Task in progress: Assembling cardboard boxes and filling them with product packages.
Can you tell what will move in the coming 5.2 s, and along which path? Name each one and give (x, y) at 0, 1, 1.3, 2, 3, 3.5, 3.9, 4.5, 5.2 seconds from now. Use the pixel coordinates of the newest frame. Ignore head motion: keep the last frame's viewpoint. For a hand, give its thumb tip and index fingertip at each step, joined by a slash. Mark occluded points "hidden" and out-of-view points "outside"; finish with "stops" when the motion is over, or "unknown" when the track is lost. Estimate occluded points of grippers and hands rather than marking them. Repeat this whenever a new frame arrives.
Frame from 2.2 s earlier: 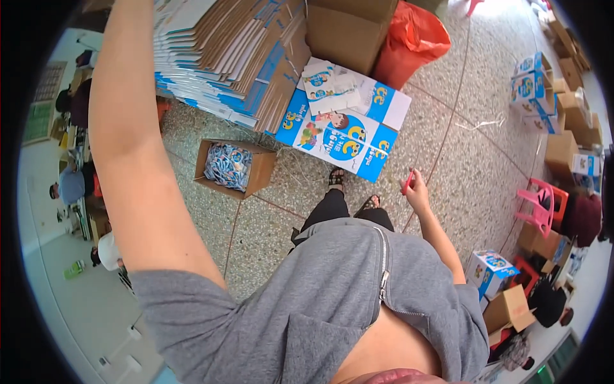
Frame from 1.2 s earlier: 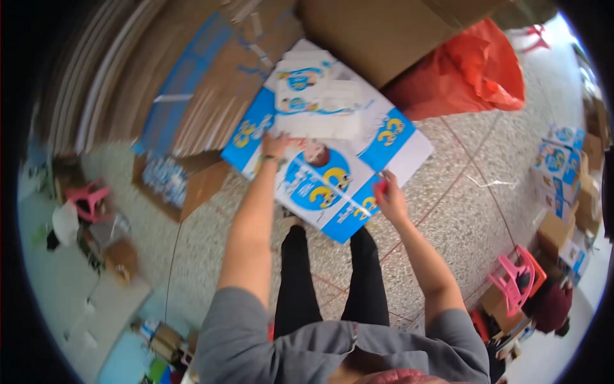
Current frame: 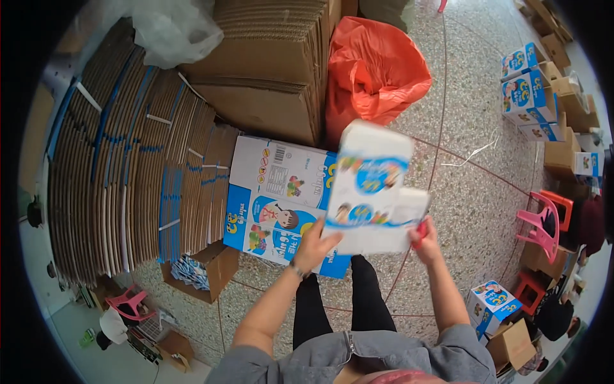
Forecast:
red-handled scissors: (421, 229) (361, 230) (359, 240) (387, 249) (356, 306) (329, 352) (275, 383) outside outside
stack of small flat white cartons: (372, 192) (360, 60) (360, 60) (360, 60) hidden hidden hidden hidden hidden
bundle of flattened blue-and-white boxes: (283, 202) (300, 209) (301, 209) (296, 243) (304, 338) (326, 360) (314, 374) outside outside
white plastic strap: (288, 233) (320, 241) (307, 232) (289, 271) (335, 365) outside outside outside outside
left hand: (340, 234)/(337, 221) (314, 237)/(314, 239) (306, 225)/(306, 231) (292, 263)/(293, 268) (300, 376)/(302, 375) outside outside outside outside
right hand: (410, 231)/(416, 217) (360, 233)/(360, 222) (356, 246)/(357, 234) (382, 252)/(385, 236) (353, 308)/(357, 309) (318, 356)/(318, 350) outside/(265, 380) outside outside

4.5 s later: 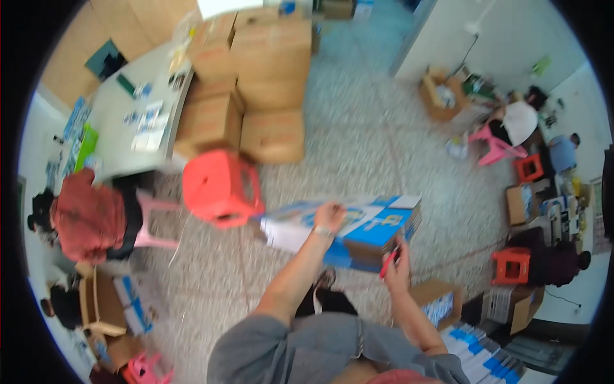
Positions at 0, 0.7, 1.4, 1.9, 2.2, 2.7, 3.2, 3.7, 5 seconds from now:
red-handled scissors: (389, 262) (266, 180) (256, 166) (263, 150) (254, 155) (274, 157) (260, 154) (237, 192) (296, 128)
bundle of flattened blue-and-white boxes: (345, 228) (273, 166) (264, 162) (263, 169) (262, 186) (262, 192) (257, 190) (259, 192) (251, 189)
white plastic strap: (331, 206) (255, 186) (251, 181) (258, 166) (251, 172) (247, 183) (248, 178) (261, 175) (239, 198)
left hand: (332, 202)/(333, 204) (245, 162)/(246, 164) (239, 163)/(245, 167) (213, 191)/(212, 191) (256, 275)/(256, 276) (292, 201)/(292, 199) (276, 189)/(280, 190) (248, 215)/(251, 204) (277, 201)/(283, 206)
right hand: (384, 256)/(398, 239) (266, 180)/(266, 167) (259, 168)/(255, 162) (262, 157)/(260, 152) (252, 160)/(251, 158) (267, 164)/(269, 162) (255, 160)/(255, 156) (236, 198)/(227, 190) (289, 124)/(283, 121)

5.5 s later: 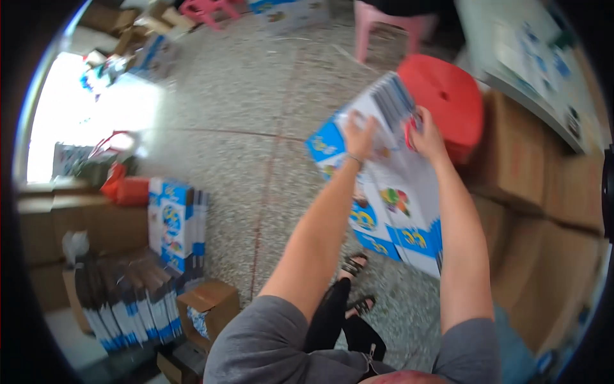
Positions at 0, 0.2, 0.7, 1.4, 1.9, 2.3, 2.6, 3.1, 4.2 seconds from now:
red-handled scissors: (411, 130) (370, 141) (462, 264) (446, 295) (482, 294) (480, 324) (468, 329) (476, 314) (590, 295)
bundle of flattened blue-and-white boxes: (384, 173) (366, 181) (376, 232) (394, 275) (459, 240) (467, 236) (464, 238) (463, 227) (459, 240)
white plastic strap: (375, 141) (368, 128) (376, 213) (401, 297) (461, 283) (470, 278) (465, 277) (465, 274) hidden
left hand: (373, 121)/(357, 115) (351, 129)/(347, 127) (358, 261)/(370, 262) (373, 281)/(404, 274) (465, 267)/(448, 259) (464, 292)/(469, 282) (458, 288)/(460, 282) (457, 279)/(456, 275) (426, 263)/(420, 248)
right hand: (413, 124)/(423, 111) (378, 137)/(387, 119) (450, 255)/(447, 243) (436, 296)/(434, 274) (474, 289)/(485, 275) (475, 321)/(486, 311) (465, 323)/(465, 318) (472, 302)/(463, 306) (586, 296)/(589, 291)

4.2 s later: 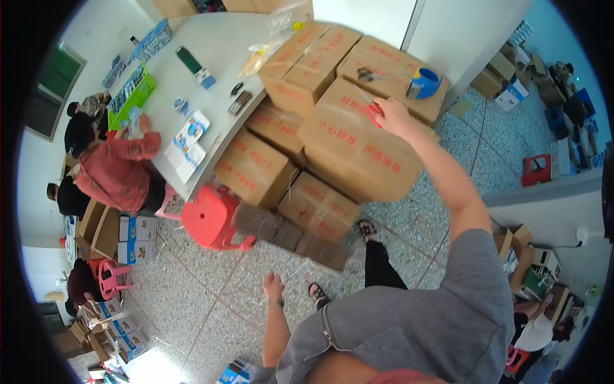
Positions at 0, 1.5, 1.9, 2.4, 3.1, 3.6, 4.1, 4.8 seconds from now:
red-handled scissors: (374, 112) (373, 67) (373, 67) (373, 67) hidden hidden hidden hidden
blue-and-white printed cardboard box: hidden (280, 271) (303, 302) (323, 324) (314, 322) (325, 320) (318, 319) (319, 317)
left hand: (279, 274)/(275, 270) (296, 278)/(294, 280) (315, 319)/(314, 319) (335, 341)/(332, 339) (293, 346)/(292, 347) (314, 322)/(308, 323) (333, 326)/(320, 325) (347, 318)/(336, 311)
right hand: (381, 114)/(379, 106) (339, 283)/(332, 282) (273, 298)/(263, 280) (300, 304)/(277, 297) (329, 307)/(314, 307) (351, 319)/(336, 317) (323, 304)/(313, 304) (323, 324)/(312, 332)

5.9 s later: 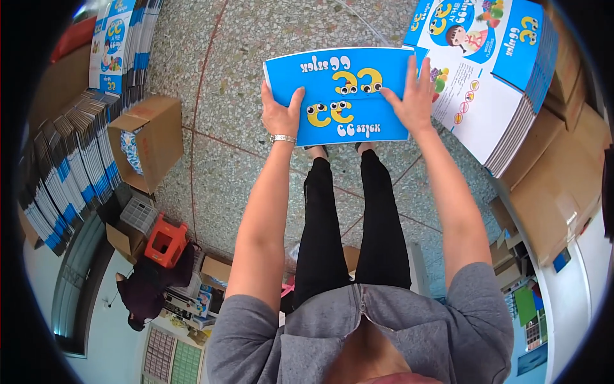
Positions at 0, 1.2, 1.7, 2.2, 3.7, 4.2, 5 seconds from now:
blue-and-white printed cardboard box: (341, 96) (382, 191) (454, 218) (463, 221) (459, 221) (462, 218) (514, 237)
blue tape dispenser: (561, 259) (561, 259) (561, 259) (561, 259) (561, 259) (562, 261) (498, 258)
left hand: (301, 90)/(264, 83) (356, 169)/(338, 145) (456, 197)/(452, 174) (470, 201)/(480, 185) (457, 209)/(472, 197) (456, 206)/(471, 194) (514, 239)/(510, 238)
right hand: (381, 87)/(407, 57) (409, 198)/(431, 194) (461, 231)/(472, 234) (462, 232)/(469, 236) (498, 266)/(501, 262) (553, 267)/(568, 269) (493, 274)/(513, 255)

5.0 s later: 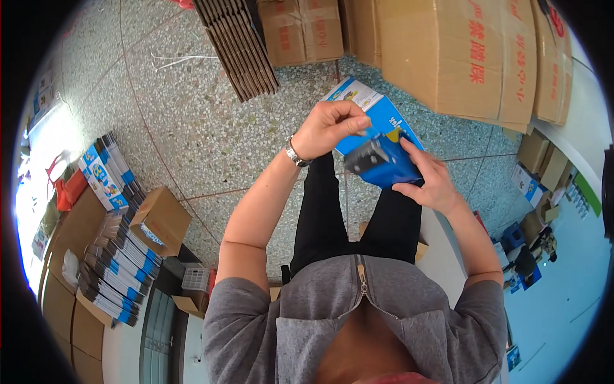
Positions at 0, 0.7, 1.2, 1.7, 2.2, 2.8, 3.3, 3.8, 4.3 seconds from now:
blue-and-white printed cardboard box: (369, 120) (370, 126) (371, 129) (370, 127) (373, 129) (377, 141) (355, 138) (399, 155) (399, 153)
blue tape dispenser: (384, 161) (376, 162) (382, 156) (381, 152) (379, 155) (408, 189) (406, 186) (393, 171) (380, 163)
left hand: (364, 122)/(365, 126) (332, 85)/(328, 87) (342, 100)/(339, 104) (353, 110)/(348, 102) (363, 121)/(359, 108) (350, 114)/(345, 104) (341, 105)/(332, 95) (394, 172)/(400, 154) (392, 171)/(400, 153)
right hand: (395, 188)/(404, 142) (390, 181)/(393, 154) (393, 170)/(397, 149) (389, 164)/(394, 146) (390, 167)/(392, 147) (416, 200)/(419, 182) (413, 195)/(412, 180) (400, 179)/(399, 165) (385, 168)/(386, 156)

